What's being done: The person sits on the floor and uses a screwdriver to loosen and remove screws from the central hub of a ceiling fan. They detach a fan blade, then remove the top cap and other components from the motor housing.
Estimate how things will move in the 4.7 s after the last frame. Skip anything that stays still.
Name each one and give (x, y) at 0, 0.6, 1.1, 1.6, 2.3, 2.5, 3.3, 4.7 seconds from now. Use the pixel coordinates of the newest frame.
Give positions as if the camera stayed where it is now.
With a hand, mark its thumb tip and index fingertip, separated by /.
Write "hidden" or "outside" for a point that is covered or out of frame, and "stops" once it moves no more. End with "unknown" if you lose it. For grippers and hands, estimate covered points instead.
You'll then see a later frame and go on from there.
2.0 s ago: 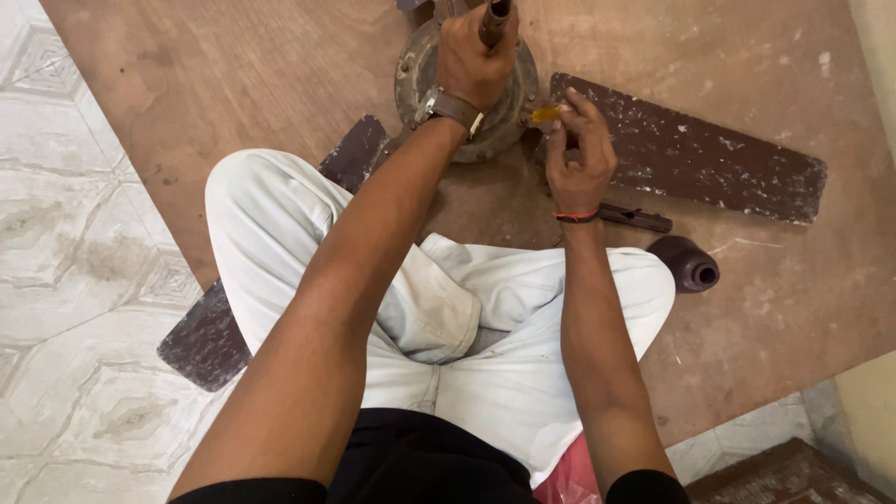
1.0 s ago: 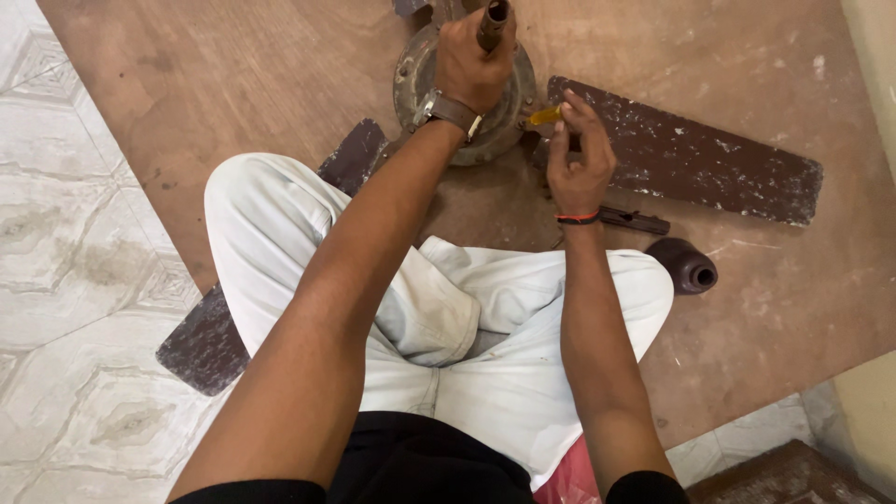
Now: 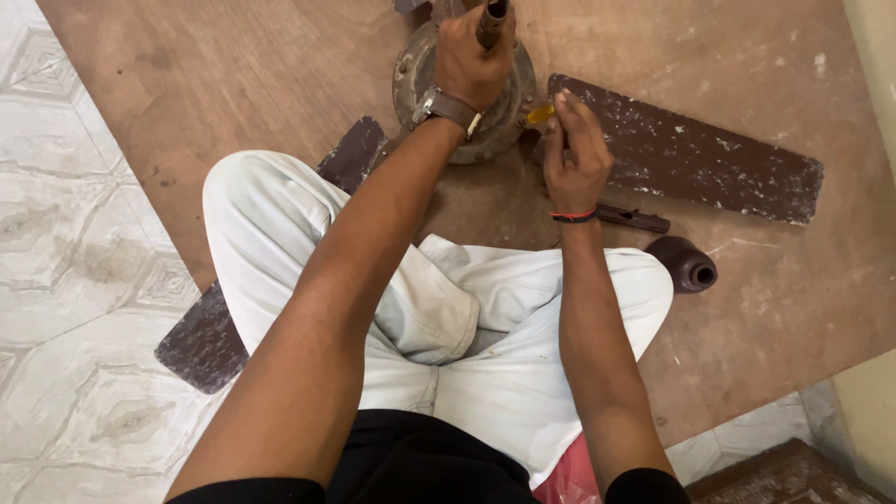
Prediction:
right hand: (556, 118)/(560, 99) (560, 115)/(564, 96) (555, 118)/(563, 103) (552, 118)/(555, 94) (550, 118)/(558, 89) (555, 119)/(567, 85) (544, 113)/(551, 95) (545, 109)/(573, 111)

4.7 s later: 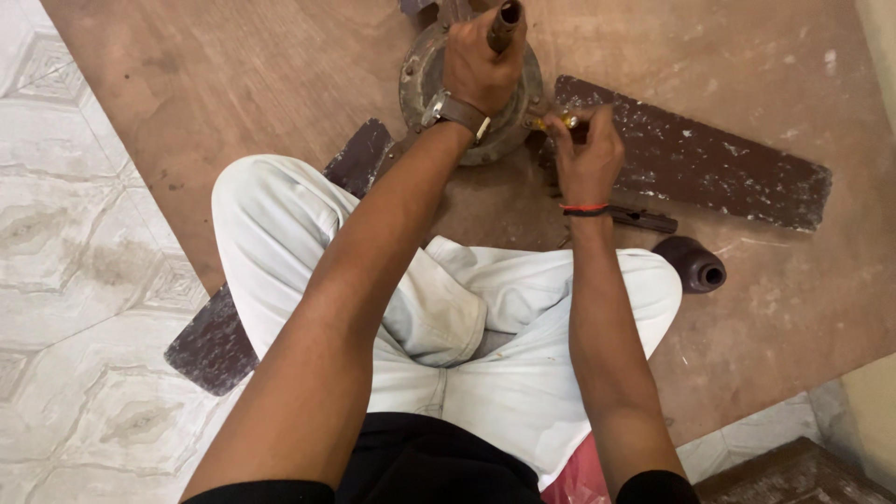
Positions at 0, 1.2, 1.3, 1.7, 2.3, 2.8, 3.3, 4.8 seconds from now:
yellow screwdriver: (550, 122) (553, 115) (563, 110) (565, 104) (556, 87) (558, 87) (557, 89) (561, 117)
right hand: (549, 115)/(576, 117) (553, 113)/(577, 115) (566, 108)/(586, 108) (569, 101)/(589, 102) (552, 79)/(579, 72) (545, 82)/(579, 86) (545, 83)/(582, 90) (550, 113)/(574, 117)

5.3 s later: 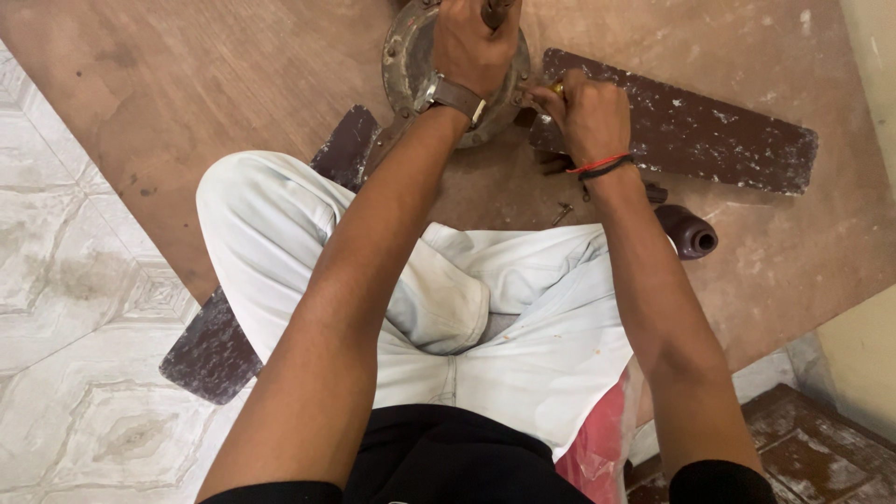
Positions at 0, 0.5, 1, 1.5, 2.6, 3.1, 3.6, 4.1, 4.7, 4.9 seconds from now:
yellow screwdriver: (552, 90) (553, 96) (547, 159) (521, 152) (467, 172) (480, 179) (477, 177) (473, 185) stops
left hand: outside/(499, 11) (518, 4)/(503, 11) (497, 26)/outside (481, 171)/(465, 136) (473, 175)/(461, 165) (484, 183)/(471, 171) (479, 185)/(469, 172) (476, 186)/(466, 174) (481, 188)/(469, 176) (483, 189)/(471, 177)
right hand: (531, 90)/(568, 99) (557, 89)/(581, 109) (566, 160)/(562, 156) (542, 170)/(539, 153) (504, 190)/(502, 184) (497, 198)/(495, 192) (491, 198)/(488, 190) (486, 201)/(483, 192) (598, 178)/(599, 173) (603, 183)/(605, 178)

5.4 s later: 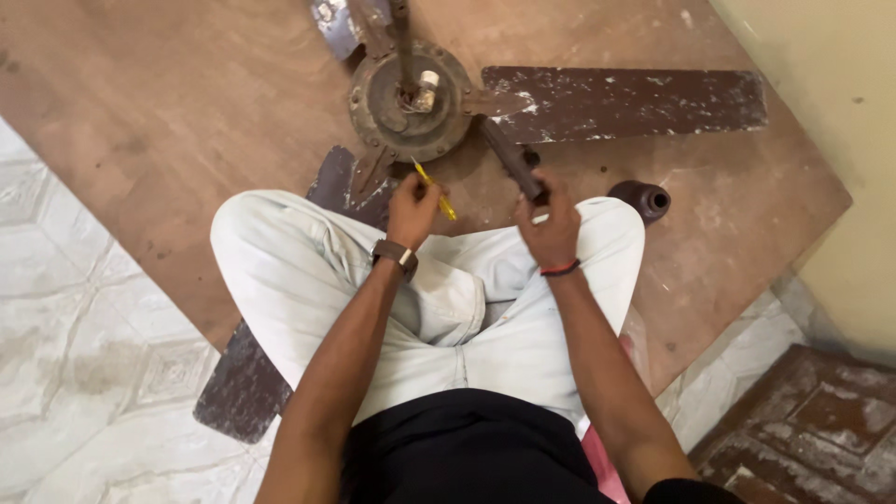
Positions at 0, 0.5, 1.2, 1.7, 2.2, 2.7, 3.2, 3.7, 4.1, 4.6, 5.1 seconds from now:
yellow screwdriver: (435, 192) (405, 173) (415, 177) (424, 177) (435, 186) (442, 191) (439, 188) (446, 203) (430, 187) (419, 185) (426, 186)
dark brown slotted tube: (512, 160) (438, 198) (447, 209) (454, 200) (461, 210) (463, 218) (462, 216) (464, 225) (453, 214) (448, 203) (458, 203)
left hand: (436, 182)/(436, 185) (431, 168)/(432, 180) (435, 171)/(440, 180) (441, 178)/(447, 176) (452, 188)/(451, 197) (458, 195)/(462, 203) (455, 194)/(455, 206) (464, 208)/(461, 209) (448, 189)/(448, 200) (434, 178)/(436, 193) (448, 187)/(438, 196)
right hand: (521, 196)/(537, 173) (454, 238)/(463, 202) (456, 239)/(456, 192) (466, 218)/(466, 189) (473, 215)/(462, 208) (473, 220)/(467, 219) (475, 223)/(467, 218) (471, 235)/(470, 229) (467, 223)/(468, 213) (454, 231)/(457, 202) (463, 220)/(466, 192)

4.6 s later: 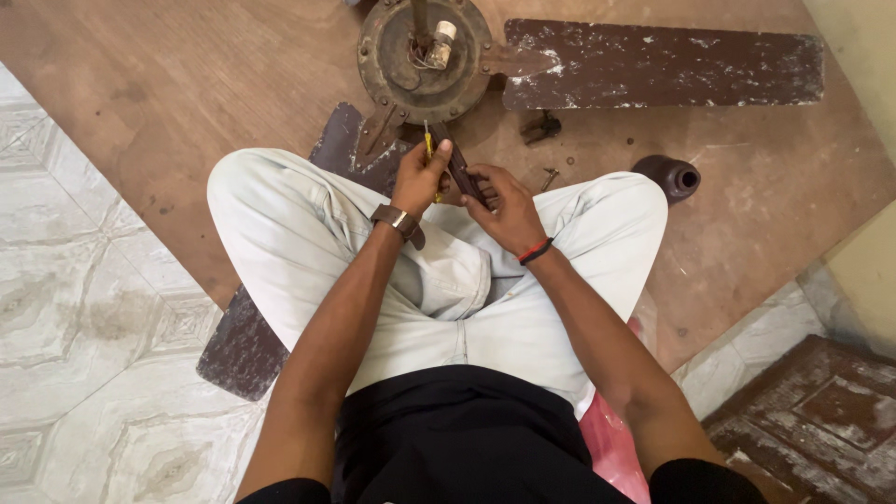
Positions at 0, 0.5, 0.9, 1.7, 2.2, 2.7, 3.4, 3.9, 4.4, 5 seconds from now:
yellow screwdriver: (430, 150) (438, 151) (424, 144) (444, 164) (448, 159) (402, 138) (395, 138) (383, 131) stops
dark brown slotted tube: (459, 171) (470, 172) (473, 155) (475, 169) (473, 169) (478, 148) (488, 118) (446, 48) outside outside
left hand: (446, 143)/(448, 159) (460, 153)/(450, 163) (450, 155)/(429, 116) (464, 177)/(461, 154) (463, 174)/(459, 154) (434, 135)/(422, 115) (424, 123)/(422, 117) (406, 116)/(410, 113) stops
right hand: (464, 201)/(470, 170) (475, 190)/(479, 160) (490, 174)/(503, 143) (491, 186)/(486, 158) (485, 185)/(477, 161) (492, 169)/(499, 144) (475, 136)/(499, 115) unknown

